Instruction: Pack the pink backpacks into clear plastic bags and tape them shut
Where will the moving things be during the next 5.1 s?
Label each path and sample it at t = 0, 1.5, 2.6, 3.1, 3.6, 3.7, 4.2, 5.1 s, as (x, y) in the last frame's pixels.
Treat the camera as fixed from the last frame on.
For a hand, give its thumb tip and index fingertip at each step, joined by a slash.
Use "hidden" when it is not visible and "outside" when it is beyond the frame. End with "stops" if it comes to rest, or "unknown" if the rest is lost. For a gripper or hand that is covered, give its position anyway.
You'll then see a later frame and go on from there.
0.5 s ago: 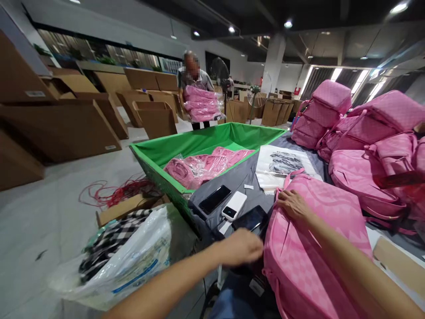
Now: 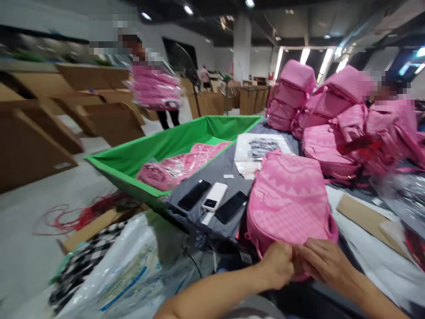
pink shark-pattern backpack: (290, 208) (292, 208) (286, 201) (291, 205) (289, 203) (291, 207) (289, 206) (263, 184)
left hand: (302, 264)/(303, 274) (268, 200)/(264, 202) (321, 275)/(317, 279) (319, 292)/(313, 280) (306, 284)/(300, 286) (301, 280)/(295, 285) (300, 292)/(288, 296) unknown
right hand: (294, 244)/(283, 237) (296, 256)/(296, 250) (326, 275)/(317, 269) unknown

